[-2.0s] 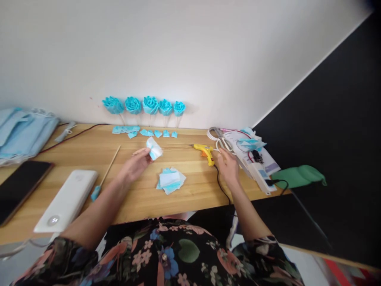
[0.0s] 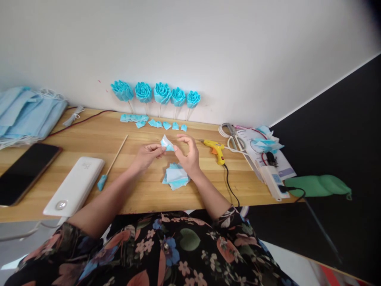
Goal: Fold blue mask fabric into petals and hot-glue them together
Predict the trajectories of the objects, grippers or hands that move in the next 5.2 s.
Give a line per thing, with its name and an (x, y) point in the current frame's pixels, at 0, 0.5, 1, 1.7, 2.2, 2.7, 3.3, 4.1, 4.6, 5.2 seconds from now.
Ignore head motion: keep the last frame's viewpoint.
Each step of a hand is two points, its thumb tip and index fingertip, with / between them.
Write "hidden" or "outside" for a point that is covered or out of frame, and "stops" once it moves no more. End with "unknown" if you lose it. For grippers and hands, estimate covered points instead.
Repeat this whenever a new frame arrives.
blue and white mask fabric piece: (167, 144) (166, 141) (167, 142) (172, 145) (177, 146) (175, 146) (175, 146) (173, 144) stops
left hand: (168, 148)/(165, 153) (165, 146)/(164, 152) (165, 146)/(163, 153) (172, 151)/(169, 155) (175, 154)/(174, 155) (170, 149)/(166, 147) (174, 153)/(171, 154) (173, 152)/(170, 156) (169, 149)/(163, 155) (172, 151)/(168, 155)
right hand: (176, 146)/(177, 140) (169, 151)/(169, 147) (181, 142)/(180, 140) (169, 150)/(168, 144) (173, 147)/(171, 144) (171, 149)/(169, 145) stops

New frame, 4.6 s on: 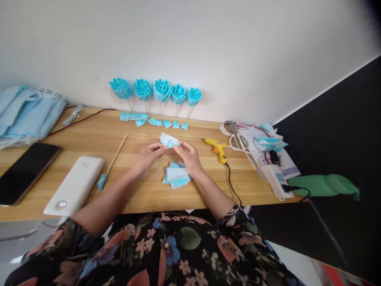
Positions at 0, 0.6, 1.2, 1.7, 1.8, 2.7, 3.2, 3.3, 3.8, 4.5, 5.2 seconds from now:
left hand: (169, 148)/(163, 154) (172, 150)/(168, 154) (170, 149)/(168, 149) (169, 147)/(167, 145) (169, 149)/(166, 149) (163, 142)/(164, 149) (166, 141)/(163, 154) (166, 142)/(162, 154) (167, 144)/(164, 153) stops
right hand: (173, 146)/(172, 143) (171, 148)/(171, 143) (171, 148)/(171, 148) (172, 148)/(173, 148) (172, 148)/(172, 148) (170, 149)/(171, 151) (170, 150)/(171, 153) (169, 150)/(171, 153) (168, 151)/(171, 154) (168, 151)/(170, 153) (171, 148)/(172, 150)

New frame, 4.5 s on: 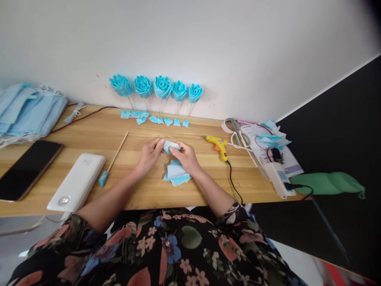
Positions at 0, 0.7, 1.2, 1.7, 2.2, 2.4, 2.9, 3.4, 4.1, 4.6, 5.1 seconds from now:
left hand: (166, 140)/(164, 151) (167, 140)/(166, 149) (170, 142)/(166, 150) (170, 144)/(166, 150) (169, 143)/(164, 149) (170, 144)/(165, 150) (172, 147)/(166, 152) (170, 143)/(167, 152) (173, 150)/(171, 149) (173, 150)/(169, 149) (171, 147)/(167, 150)
right hand: (169, 148)/(171, 151) (172, 146)/(173, 148) (172, 146)/(172, 148) (171, 147)/(172, 149) (172, 145)/(171, 148) (177, 142)/(176, 152) (174, 144)/(174, 148) (177, 142)/(177, 147) (179, 141)/(178, 146) (176, 143)/(176, 148) (185, 138)/(181, 136)

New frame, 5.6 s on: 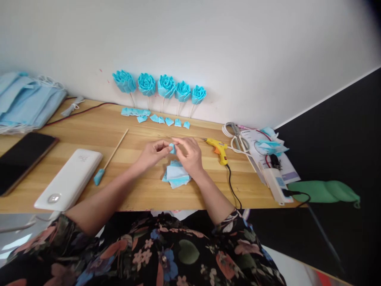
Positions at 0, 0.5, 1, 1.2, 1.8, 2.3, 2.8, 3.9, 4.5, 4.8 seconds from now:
right hand: (176, 145)/(170, 139) (178, 145)/(175, 135) (179, 144)/(176, 136) (178, 145)/(174, 137) (176, 146)/(173, 137) (174, 146)/(170, 139) (176, 145)/(172, 138) (175, 146)/(170, 137) (182, 146)/(176, 132) (185, 139)/(182, 130)

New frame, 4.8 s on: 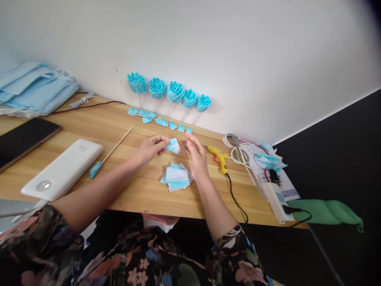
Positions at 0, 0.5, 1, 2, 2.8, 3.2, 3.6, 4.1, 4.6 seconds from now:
yellow hot glue gun: (220, 156) (220, 156) (220, 156) (220, 156) (220, 156) (219, 155) (220, 148) (217, 148) (203, 149)
right hand: (189, 140)/(186, 133) (175, 148)/(179, 132) (178, 145)/(179, 133) (175, 149)/(175, 136) (206, 137)/(204, 131) (220, 163)/(222, 163) (219, 158)/(219, 155) (214, 155)/(209, 153) (209, 152)/(198, 161)

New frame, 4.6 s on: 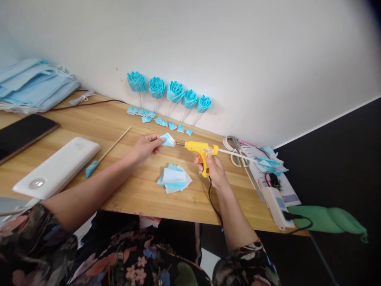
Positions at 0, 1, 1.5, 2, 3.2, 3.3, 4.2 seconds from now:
yellow hot glue gun: (202, 151) (199, 152) (202, 151) (199, 153) (209, 151) (213, 153) (223, 166)
blue and white mask fabric piece: (168, 141) (169, 141) (172, 147) (173, 148) (169, 140) (170, 140) (174, 152)
left hand: (167, 139)/(160, 147) (169, 141)/(161, 148) (171, 145)/(164, 151) (172, 147)/(166, 151) (168, 140)/(162, 147) (167, 140)/(160, 147) (173, 151)/(167, 156)
right hand: (208, 154)/(196, 163) (203, 154)/(195, 164) (208, 154)/(195, 163) (204, 154)/(194, 163) (214, 146)/(205, 152) (217, 147)/(209, 154) (188, 153)/(186, 147)

